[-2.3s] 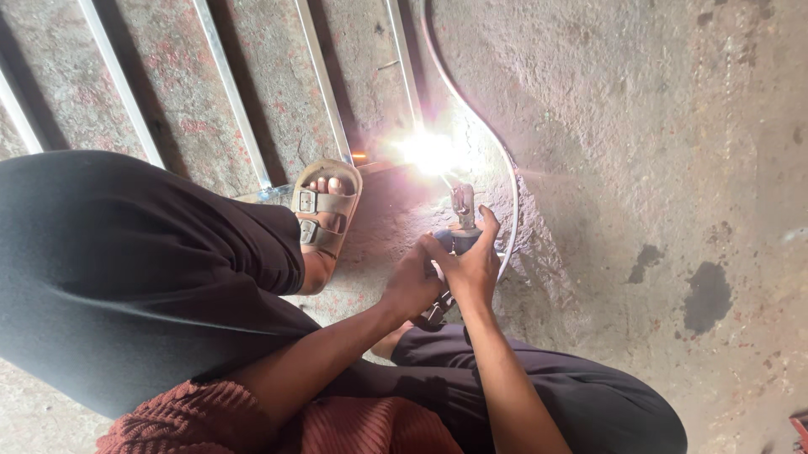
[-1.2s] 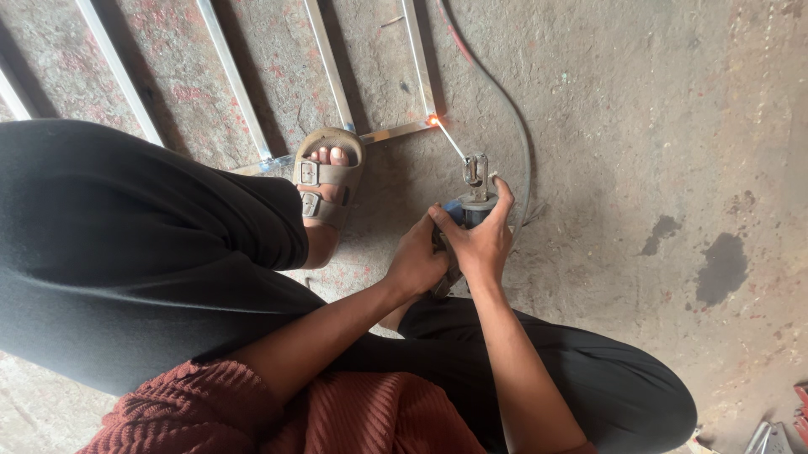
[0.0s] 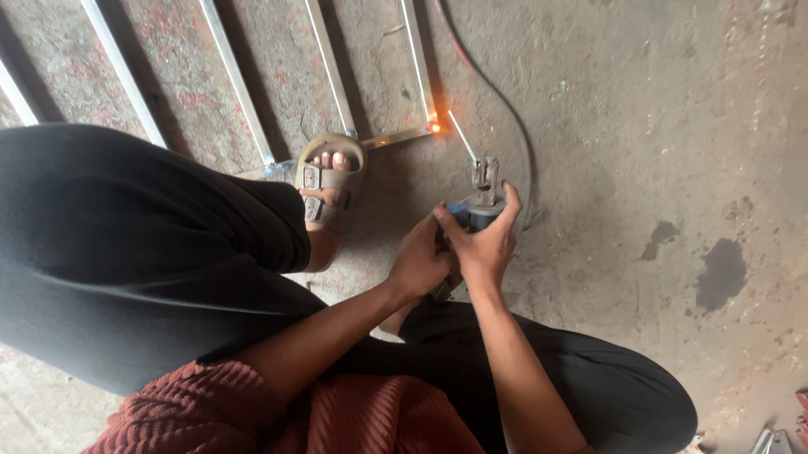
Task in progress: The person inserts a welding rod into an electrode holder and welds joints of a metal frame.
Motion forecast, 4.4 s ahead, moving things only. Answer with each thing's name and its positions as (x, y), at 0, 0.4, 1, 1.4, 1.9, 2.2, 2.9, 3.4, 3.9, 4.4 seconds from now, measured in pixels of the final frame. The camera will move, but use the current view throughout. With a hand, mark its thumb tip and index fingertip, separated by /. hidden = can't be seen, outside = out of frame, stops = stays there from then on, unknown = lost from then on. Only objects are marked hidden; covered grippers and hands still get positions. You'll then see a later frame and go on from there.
welding rod: (463, 136) (455, 145) (451, 145) (452, 148) (463, 132) (454, 141) (452, 145) (455, 153) (460, 137) (454, 144)

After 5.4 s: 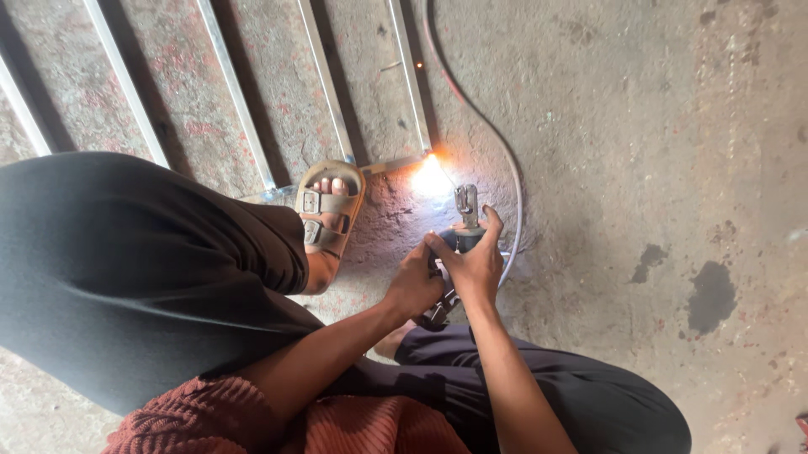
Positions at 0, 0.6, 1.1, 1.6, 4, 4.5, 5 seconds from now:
blue and black electrode holder: (468, 232) (478, 228) (471, 227) (496, 219) (188, 161) outside outside
welding rod: (448, 178) (453, 165) (445, 167) (473, 143) hidden hidden hidden
small dark metal hand tool: (437, 314) (439, 305) (437, 304) (433, 314) (142, 303) outside outside
left hand: (446, 276)/(441, 242) (441, 269)/(439, 230) (437, 270)/(434, 231) (435, 277)/(429, 221) (149, 309)/(131, 288) outside outside
right hand: (428, 237)/(489, 208) (434, 233)/(501, 210) (427, 233)/(495, 204) (444, 219)/(522, 192) (47, 116)/(114, 67) outside outside

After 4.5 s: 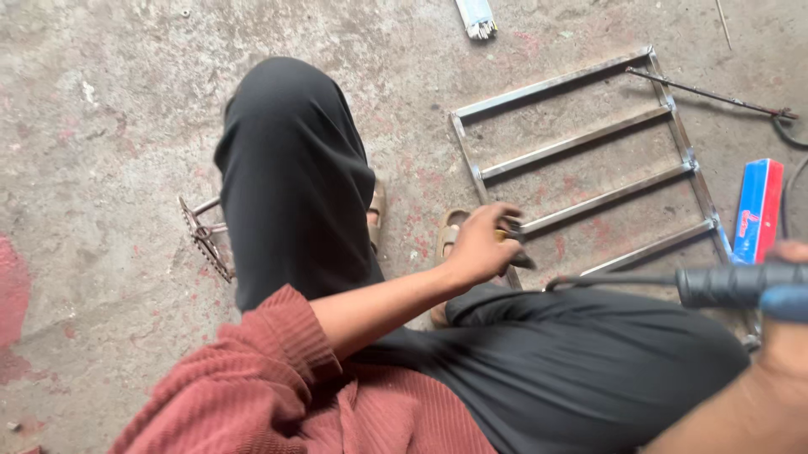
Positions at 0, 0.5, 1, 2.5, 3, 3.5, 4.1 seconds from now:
blue and black electrode holder: (751, 286) (715, 220) (535, 92) (498, 116) stops
welding rod: hidden hidden (500, 40) (472, 80) (470, 79) (469, 80) hidden
small dark metal hand tool: (515, 246) (509, 198) (477, 160) (467, 168) (466, 169) (467, 171) (466, 165)
left hand: (515, 241)/(521, 214) (519, 194)/(525, 186) (489, 130)/(495, 126) (492, 130)/(472, 144) stops
right hand: (806, 274)/(798, 281) (760, 203)/(744, 203) (500, 103)/(574, 57) (470, 116)/(514, 92) stops

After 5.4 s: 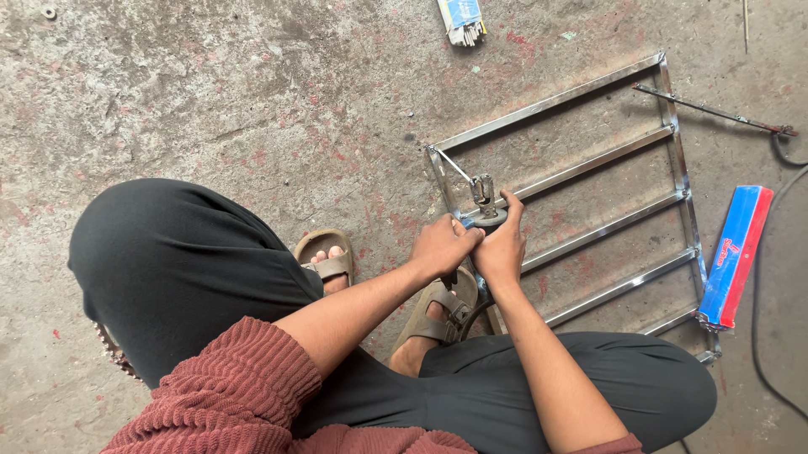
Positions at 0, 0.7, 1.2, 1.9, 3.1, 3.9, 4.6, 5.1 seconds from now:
blue and black electrode holder: (487, 218) (496, 218) (489, 218) (488, 218) (535, 218) (511, 219) (517, 196) (497, 206)
welding rod: (454, 165) (466, 156) (457, 167) (460, 171) (515, 148) (481, 144) (476, 122) (460, 161)
small dark metal hand tool: (449, 277) (450, 276) (451, 276) (450, 277) (470, 250) (471, 271) (475, 246) (466, 275)
left hand: (479, 234)/(453, 235) (483, 234)/(457, 231) (482, 233)/(457, 237) (482, 232)/(457, 236) (485, 240)/(484, 214) (483, 250)/(480, 243) (482, 236)/(478, 209) (472, 243)/(463, 218)
right hand: (455, 223)/(507, 191) (459, 219)/(516, 189) (458, 222)/(508, 190) (456, 222)/(507, 191) (496, 222)/(564, 194) (471, 221)/(554, 183) (474, 214)/(539, 169) (461, 221)/(517, 188)

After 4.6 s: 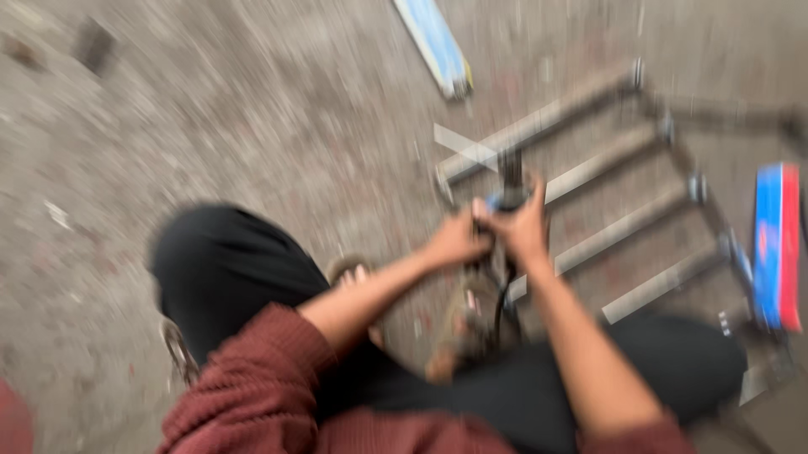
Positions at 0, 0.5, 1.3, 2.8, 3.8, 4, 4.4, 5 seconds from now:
blue and black electrode holder: (510, 199) (498, 215) stops
welding rod: (465, 145) (461, 182) (458, 184) (465, 178) (457, 185) (460, 185) (464, 176) (457, 186)
small dark metal hand tool: (485, 252) (480, 280) stops
left hand: (488, 240)/(482, 221) (481, 249)/(472, 233) (473, 250)/(466, 239) stops
right hand: (472, 212)/(523, 174) (467, 229)/(512, 196) (463, 231)/(507, 200) stops

